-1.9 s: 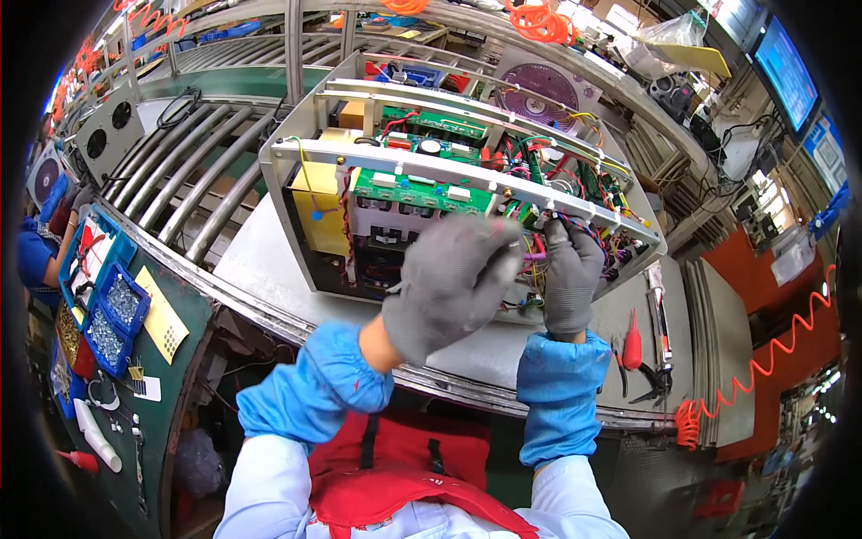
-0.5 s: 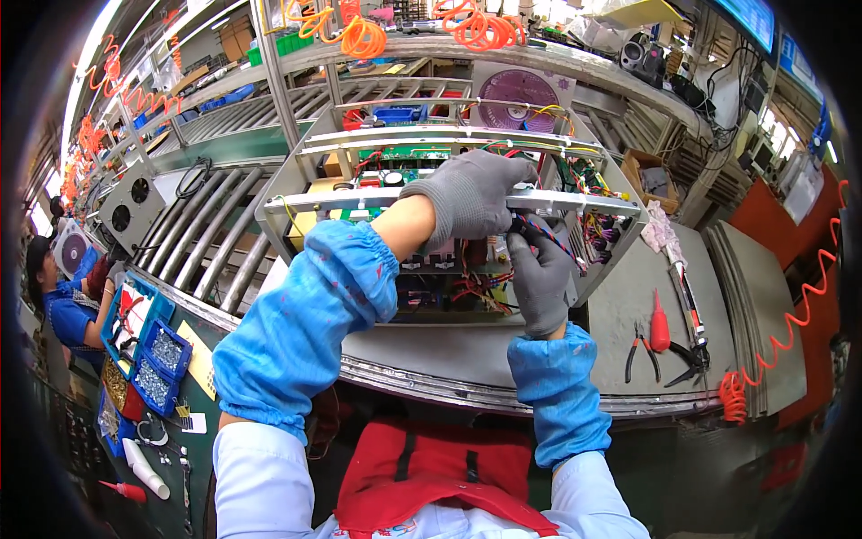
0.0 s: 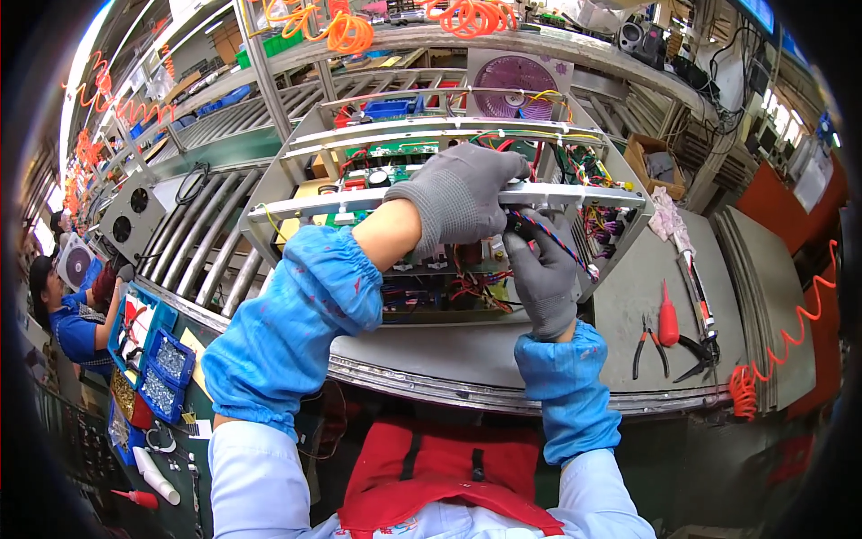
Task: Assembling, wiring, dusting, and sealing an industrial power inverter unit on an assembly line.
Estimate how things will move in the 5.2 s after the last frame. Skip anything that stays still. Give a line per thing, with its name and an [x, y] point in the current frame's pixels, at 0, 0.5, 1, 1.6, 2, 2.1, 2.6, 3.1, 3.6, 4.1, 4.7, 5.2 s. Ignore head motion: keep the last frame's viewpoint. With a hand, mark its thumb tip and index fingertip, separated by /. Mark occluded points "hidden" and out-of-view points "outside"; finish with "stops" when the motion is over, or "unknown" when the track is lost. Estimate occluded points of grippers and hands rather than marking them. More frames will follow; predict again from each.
red and blue twisted wire with white connector: [552, 239] [539, 276] [534, 271] [554, 253] [538, 268] [535, 272] [533, 285] [526, 270] [525, 281] [533, 272] [541, 279] [563, 267]
left hand: [500, 211]/[516, 172] [498, 219]/[510, 187] [491, 212]/[521, 173] [499, 214]/[515, 168] [500, 208]/[523, 167] [497, 209]/[523, 170] [495, 203]/[522, 165] [510, 191]/[519, 161] [524, 185]/[525, 165] [511, 167]/[511, 135] [470, 197]/[478, 168] [497, 261]/[499, 213]
right hand: [510, 238]/[513, 211] [511, 242]/[510, 213] [514, 240]/[510, 208] [507, 233]/[508, 203] [521, 240]/[513, 209] [524, 240]/[510, 209] [521, 242]/[511, 214] [510, 230]/[510, 209] [522, 238]/[512, 215] [505, 211]/[510, 200] [532, 235]/[523, 212] [538, 214]/[516, 208]

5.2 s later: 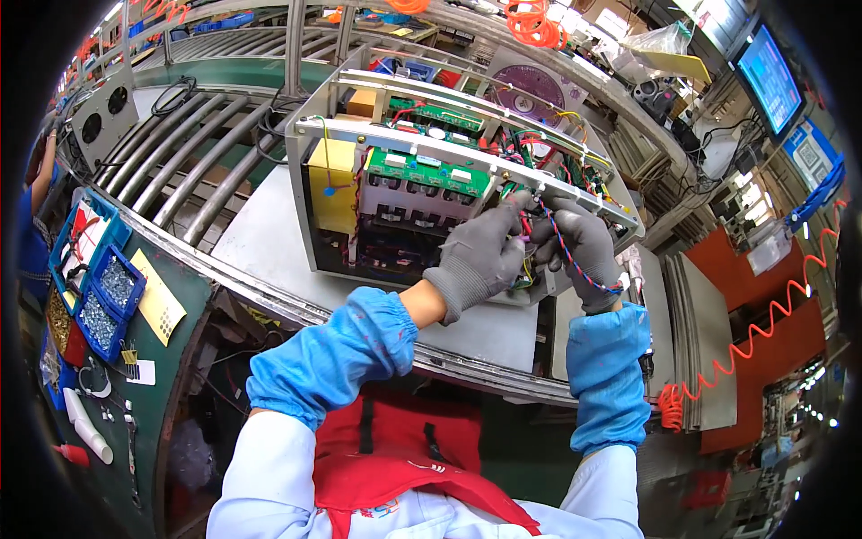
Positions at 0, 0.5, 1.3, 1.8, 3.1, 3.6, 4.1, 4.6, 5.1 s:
red and blue twisted wire with white connector: [570, 257] [560, 289] hidden hidden hidden hidden hidden hidden hidden
left hand: [518, 239]/[530, 200] [504, 245]/[511, 215] [524, 250]/[538, 228] [522, 253]/[535, 237] [530, 291]/[520, 291] [430, 153]/[427, 126] [365, 118]/[356, 111] [356, 112]/[347, 105] [371, 119]/[361, 111]
right hand: [564, 210]/[538, 200] [548, 199]/[536, 206] [549, 218]/[542, 196] [543, 217]/[543, 198] [518, 305]/[520, 299] [513, 197]/[513, 195] [492, 199]/[496, 196] [482, 186]/[477, 177] [489, 195]/[486, 189]

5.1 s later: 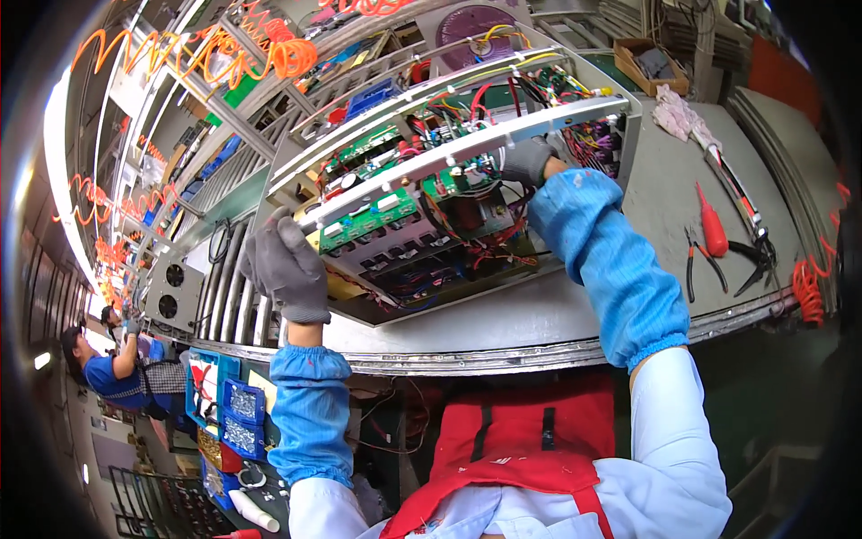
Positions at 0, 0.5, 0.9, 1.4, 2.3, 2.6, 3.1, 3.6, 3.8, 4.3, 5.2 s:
red squeeze bottle with long nozzle: [713, 229] [713, 229] [713, 229] [713, 229] [713, 229] [713, 229] [713, 229] [707, 215] [711, 219] [530, 343] [502, 280]
left hand: [287, 221]/[286, 212] [288, 219]/[288, 209] [288, 219]/[289, 209] [288, 218]/[289, 208] [277, 222]/[281, 218] [281, 220]/[282, 215] [284, 221]/[286, 212] [294, 213]/[295, 208] [297, 230]/[286, 219] [539, 374]/[551, 347] [500, 284]/[511, 295]
right hand: [480, 169]/[479, 162] [484, 169]/[486, 158] [487, 169]/[490, 156] [477, 179]/[481, 162] [460, 179]/[463, 163] [462, 181]/[466, 167] [485, 197]/[484, 173] [703, 229]/[721, 228] [711, 224]/[714, 230] [561, 359]/[552, 345] [528, 286]/[519, 304]

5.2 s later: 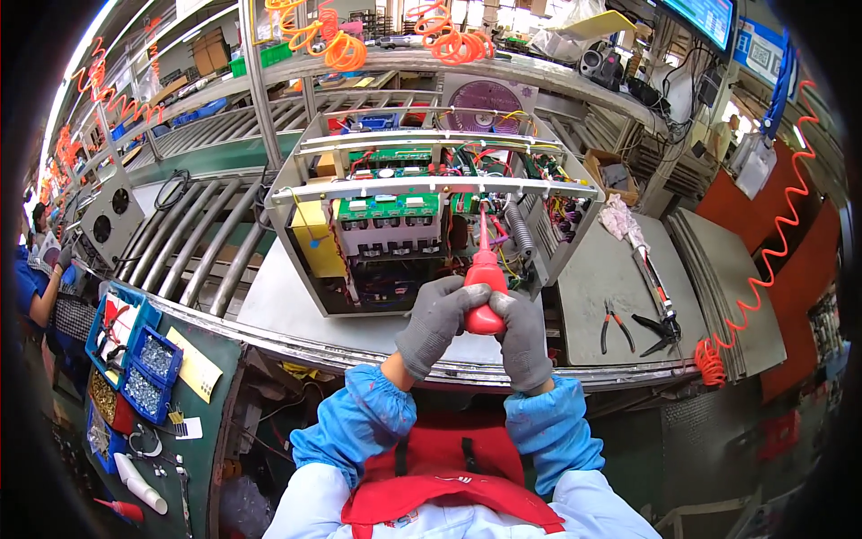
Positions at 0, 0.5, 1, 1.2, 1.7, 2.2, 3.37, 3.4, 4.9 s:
red squeeze bottle with long nozzle: [485, 284] [489, 286] [426, 309] [381, 313] [365, 333] [511, 306] [563, 268] [562, 268] [574, 314]
left hand: [482, 287]/[481, 302] [487, 286]/[484, 303] [427, 315]/[437, 315] [384, 320]/[398, 319] [365, 340]/[380, 334] [508, 313]/[507, 320] [558, 265]/[552, 280] [558, 264]/[553, 278] [493, 304]/[492, 288]
right hand: [500, 295]/[486, 310] [504, 298]/[491, 314] [447, 320]/[434, 322] [404, 325]/[394, 327] [384, 351]/[374, 342] [516, 325]/[500, 326] [569, 280]/[557, 299] [568, 280]/[556, 298] [573, 333]/[585, 320]

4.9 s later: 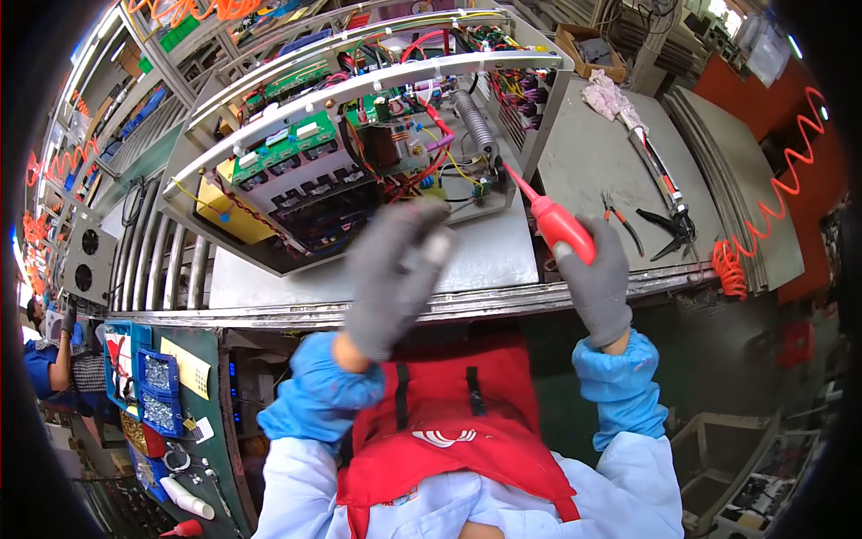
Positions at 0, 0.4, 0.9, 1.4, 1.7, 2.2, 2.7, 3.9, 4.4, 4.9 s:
red squeeze bottle with long nozzle: [558, 225] [536, 178] [517, 170] [516, 167] [518, 164] [514, 165] [513, 165] [632, 200] [616, 160] [622, 166]
left hand: [435, 234]/[432, 212] [195, 142]/[193, 133] [195, 148]/[200, 145] [196, 148]/[202, 143] [195, 149]/[201, 143] [195, 148]/[202, 143] [196, 147]/[202, 143] [200, 144]/[204, 143] [199, 147]/[204, 150] [211, 146]/[210, 142]
right hand: [560, 247]/[575, 228] [547, 192]/[560, 169] [529, 184]/[538, 158] [529, 179]/[534, 153] [531, 175]/[532, 149] [528, 176]/[528, 151] [527, 177]/[534, 156] [642, 206]/[652, 206] [609, 169]/[635, 170] [605, 236]/[634, 224]

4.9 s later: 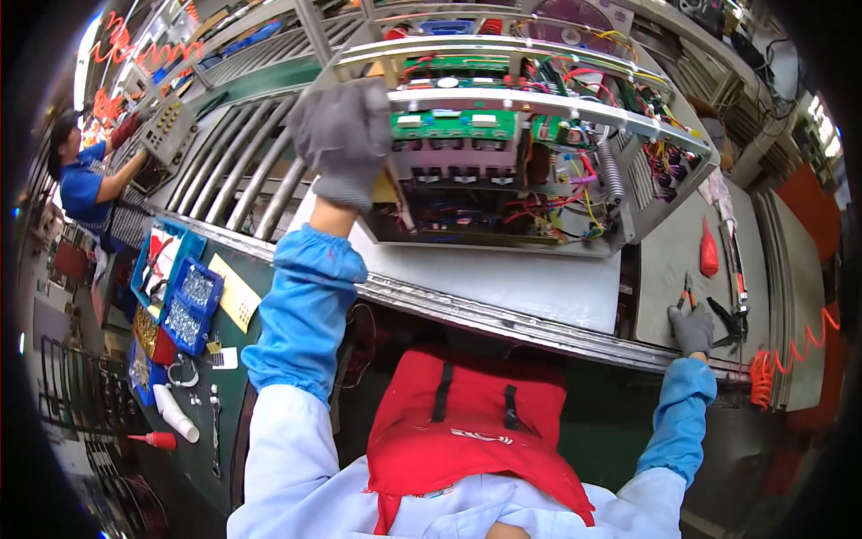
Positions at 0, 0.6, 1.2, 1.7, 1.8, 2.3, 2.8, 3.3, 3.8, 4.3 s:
caulking gun with sealant cartridge: [734, 264] [734, 264] [734, 264] [734, 264] [734, 264] [747, 251] [782, 341] [521, 383] [511, 322] [495, 311]
pliers with red and black handles: [687, 294] [687, 308] stops
left hand: [372, 90]/[366, 85] [341, 170]/[338, 154] [346, 161]/[346, 160] [369, 168]/[373, 192] [376, 187]/[381, 211] [395, 288]/[403, 294] [599, 353]/[591, 358] [436, 431]/[549, 401] [456, 320]/[505, 320] [459, 288]/[492, 297]
right hand: [674, 311]/[699, 309] [678, 312]/[694, 319] [711, 338]/[715, 341] [722, 324]/[717, 330] [717, 326]/[716, 331] [752, 295]/[749, 300] [721, 520]/[730, 476] [650, 513]/[597, 514] [550, 475]/[576, 438] [527, 490]/[521, 434]

